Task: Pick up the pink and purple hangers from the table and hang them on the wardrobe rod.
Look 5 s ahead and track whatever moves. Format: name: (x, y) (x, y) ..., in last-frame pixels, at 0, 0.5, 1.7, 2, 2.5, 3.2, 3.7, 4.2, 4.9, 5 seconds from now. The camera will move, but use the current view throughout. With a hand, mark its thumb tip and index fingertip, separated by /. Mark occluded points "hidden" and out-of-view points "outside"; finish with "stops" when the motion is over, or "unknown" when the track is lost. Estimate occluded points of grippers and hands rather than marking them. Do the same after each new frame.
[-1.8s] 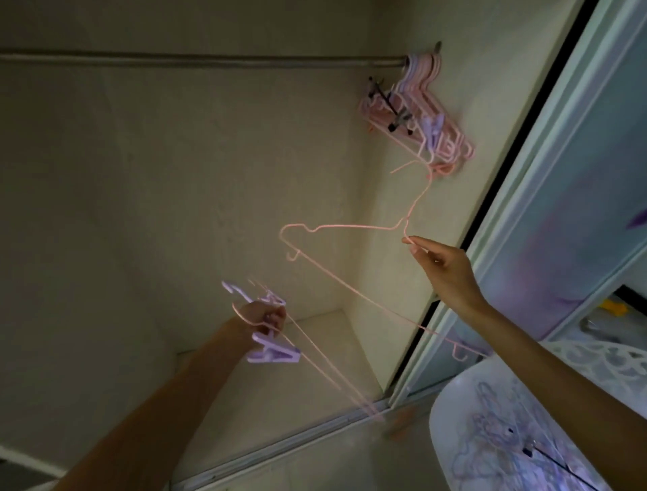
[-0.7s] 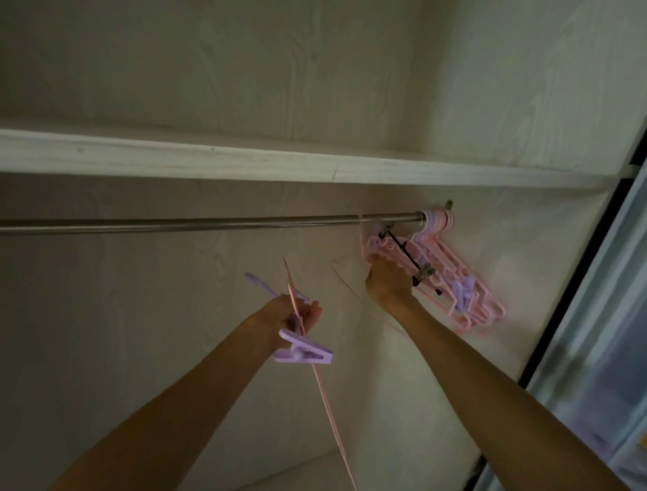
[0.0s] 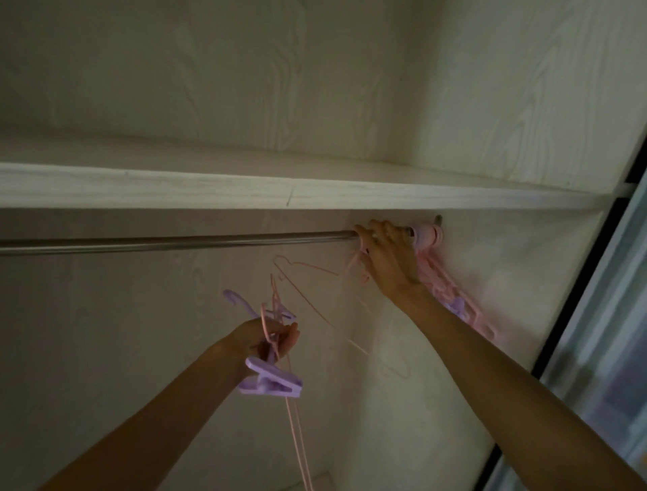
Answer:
pink wire hanger: (344, 304) (375, 301) (396, 319) stops
pink wire hanger: (288, 390) (291, 392) (354, 383) (381, 369) (362, 329) (347, 313) (385, 317) (385, 323) (396, 320) (396, 320)
purple clip hanger: (271, 349) (278, 355) (263, 372) (260, 376) (249, 340) (268, 349) (272, 350) (273, 341) (378, 331) (382, 302)
right hand: (366, 256)/(362, 228) (404, 250)/(393, 220) (357, 386)/(343, 385) (402, 348)/(384, 350) (379, 299)/(369, 298) (366, 259)/(367, 229) (385, 251)/(379, 223) (373, 249)/(385, 230) (377, 339)/(380, 358) (385, 305)/(385, 323)

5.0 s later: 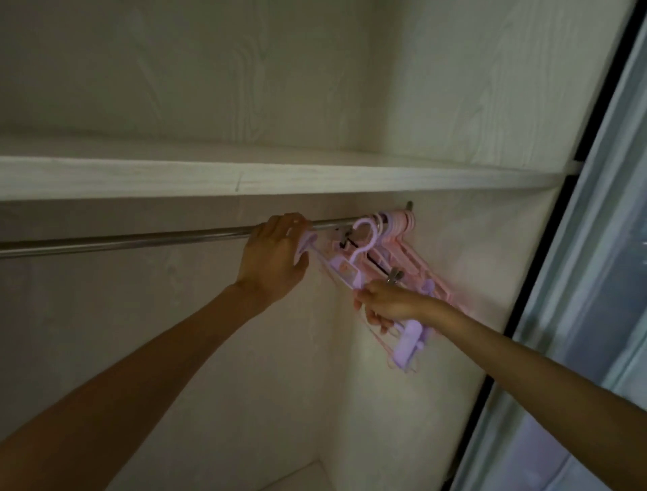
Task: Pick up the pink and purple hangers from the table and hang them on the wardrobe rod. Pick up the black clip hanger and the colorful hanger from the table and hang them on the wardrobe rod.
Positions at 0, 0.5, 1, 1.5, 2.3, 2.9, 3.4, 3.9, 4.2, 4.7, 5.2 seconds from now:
purple clip hanger: (356, 289) (345, 276) (350, 271) (365, 272) (362, 268) stops
left hand: (302, 252)/(309, 226) (276, 235)/(292, 215) (275, 234)/(297, 205) (273, 239)/(298, 207) (455, 479)/(461, 473) outside outside outside outside outside outside
right hand: (358, 291)/(359, 309) (350, 279)/(354, 274) (352, 252)/(349, 220) (373, 252)/(372, 224) outside outside outside outside outside outside outside

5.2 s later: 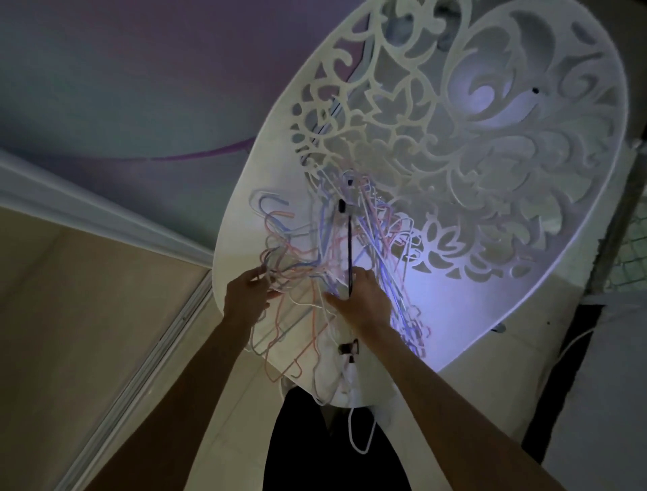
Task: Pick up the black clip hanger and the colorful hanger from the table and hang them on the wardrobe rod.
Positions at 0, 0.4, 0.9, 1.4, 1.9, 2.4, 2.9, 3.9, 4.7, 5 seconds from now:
black clip hanger: (351, 275) (369, 276) (439, 231) (505, 226) (461, 205) hidden hidden hidden hidden hidden
white wire hanger: (382, 273) (393, 263) (422, 260) (481, 263) (455, 291) outside hidden hidden hidden hidden
pink wire hanger: (386, 273) (390, 263) (421, 261) (476, 256) (440, 285) (368, 478) outside hidden hidden hidden
blue wire hanger: (379, 273) (387, 261) (417, 261) (469, 256) (434, 284) (358, 487) outside hidden hidden hidden
white wire hanger: (376, 273) (384, 263) (414, 261) (465, 262) (427, 283) (349, 477) outside hidden hidden hidden
left hand: (269, 278)/(268, 270) (278, 274)/(276, 266) (295, 279)/(286, 266) (293, 273)/(264, 253) (501, 205)/(381, 203) (174, 403)/(177, 451) unknown
right hand: (327, 289)/(348, 276) (359, 281)/(360, 279) (413, 235)/(413, 248) (469, 239)/(473, 240) (422, 208)/(431, 262) unknown

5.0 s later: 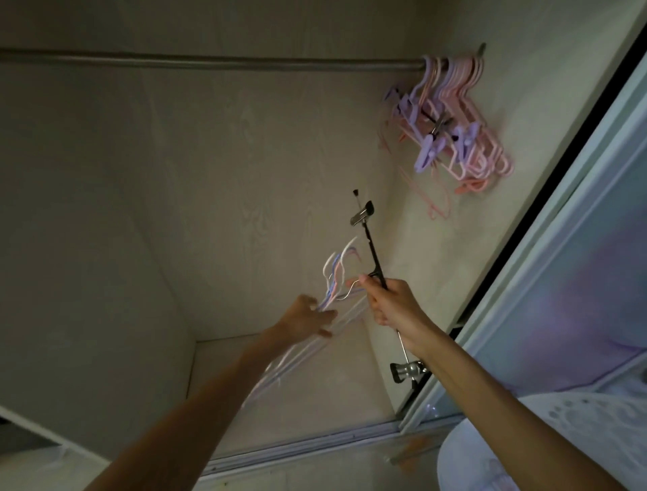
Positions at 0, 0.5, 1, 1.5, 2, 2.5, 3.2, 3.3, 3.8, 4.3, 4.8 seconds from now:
black clip hanger: (382, 278) (358, 302) (328, 266) (329, 257) (382, 200) (379, 104) (359, 103) (356, 101) (383, 106) (385, 100) (381, 83)
white wire hanger: (308, 339) (285, 327) (272, 297) (283, 263) (294, 225) (301, 184) (289, 175) (294, 172) (316, 174) (319, 165) (337, 202)
pink wire hanger: (305, 339) (284, 329) (279, 307) (291, 268) (298, 237) (302, 205) (292, 198) (295, 195) (315, 200) (318, 191) (319, 220)
blue wire hanger: (303, 339) (284, 334) (275, 306) (287, 267) (294, 239) (295, 209) (286, 201) (289, 199) (308, 203) (312, 195) (306, 216)
white wire hanger: (299, 339) (278, 329) (271, 304) (282, 267) (290, 239) (290, 208) (282, 201) (285, 199) (304, 203) (307, 195) (304, 218)
left hand: (333, 317)/(327, 305) (323, 301)/(310, 303) (304, 243)/(301, 252) (307, 224)/(289, 218) (302, 185)/(297, 200) (295, 165)/(295, 165) (292, 161)/(291, 160) (294, 159)/(294, 159) (311, 159)/(311, 160) (311, 146)/(322, 150) (310, 177)/(322, 182)
right hand: (360, 276)/(346, 286) (340, 305)/(336, 320) (322, 255)/(328, 274) (318, 262)/(323, 248) (384, 200)/(379, 199) (383, 109)/(386, 98) (378, 63)/(383, 23) (372, 80)/(369, 48) (391, 80)/(390, 59) (367, 81)/(371, 77) (340, 184)/(330, 192)

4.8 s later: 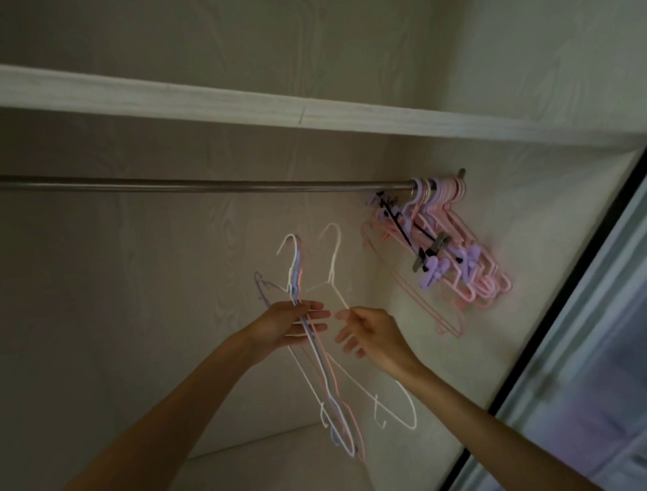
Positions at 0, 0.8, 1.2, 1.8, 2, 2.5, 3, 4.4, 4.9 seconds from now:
white wire hanger: (354, 349) (378, 275) (360, 259) (390, 260) (411, 267) stops
pink wire hanger: (323, 354) (308, 347) (306, 335) (314, 332) (322, 324) (362, 299) (362, 268) (381, 266) (395, 265)
blue wire hanger: (308, 349) (299, 347) (296, 344) (305, 343) (310, 339) (296, 332) (292, 328) (299, 335) (337, 329)
white wire hanger: (305, 352) (295, 349) (292, 344) (301, 341) (307, 338) (297, 333) (293, 329) (301, 333) (327, 323)
left hand: (311, 303)/(324, 306) (305, 297)/(319, 301) (301, 297)/(314, 303) (305, 287)/(319, 291) (312, 280)/(322, 278) (299, 283)/(317, 284) (290, 275)/(310, 278) (300, 269)/(317, 279) (321, 268)/(339, 277)
right hand: (347, 313)/(334, 320) (373, 253)/(375, 275) (362, 205)/(363, 173) (388, 197)/(391, 171) (311, 282)/(311, 302) (361, 278)/(344, 277) (359, 236)/(351, 246) (374, 204)/(380, 191) (316, 277)/(301, 291)

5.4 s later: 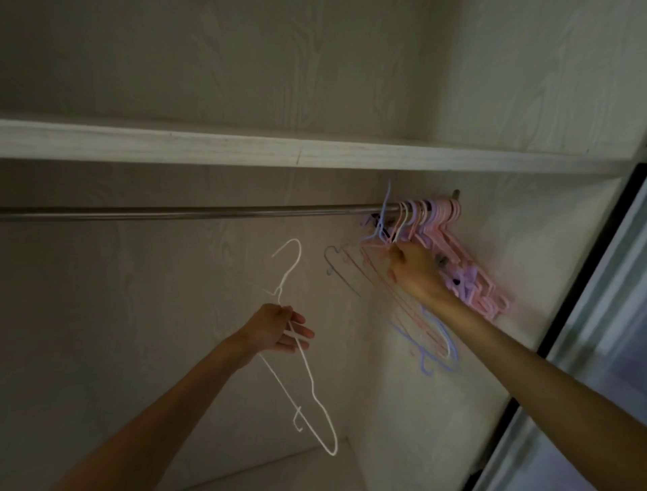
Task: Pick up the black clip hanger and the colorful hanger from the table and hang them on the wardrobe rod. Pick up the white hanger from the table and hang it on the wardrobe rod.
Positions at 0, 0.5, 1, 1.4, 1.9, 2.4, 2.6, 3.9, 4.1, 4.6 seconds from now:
blue wire hanger: (389, 294) (363, 292) (386, 290) (380, 298) (380, 298) (386, 302) (387, 298) hidden hidden hidden
white wire hanger: (286, 354) (280, 363) (282, 357) (352, 314) (358, 305) (367, 300) (356, 296) (401, 303) hidden hidden
left hand: (293, 304)/(305, 323) (280, 310)/(284, 320) (278, 296)/(284, 309) (343, 254)/(351, 270) (357, 259)/(349, 273) (301, 227)/(319, 208) (305, 221)/(324, 200) outside outside outside
right hand: (394, 248)/(389, 267) (363, 228)/(368, 200) (386, 227)/(385, 197) (411, 268)/(402, 251) (442, 293)/(435, 297) (358, 231)/(353, 203) (375, 233)/(364, 214) outside outside outside

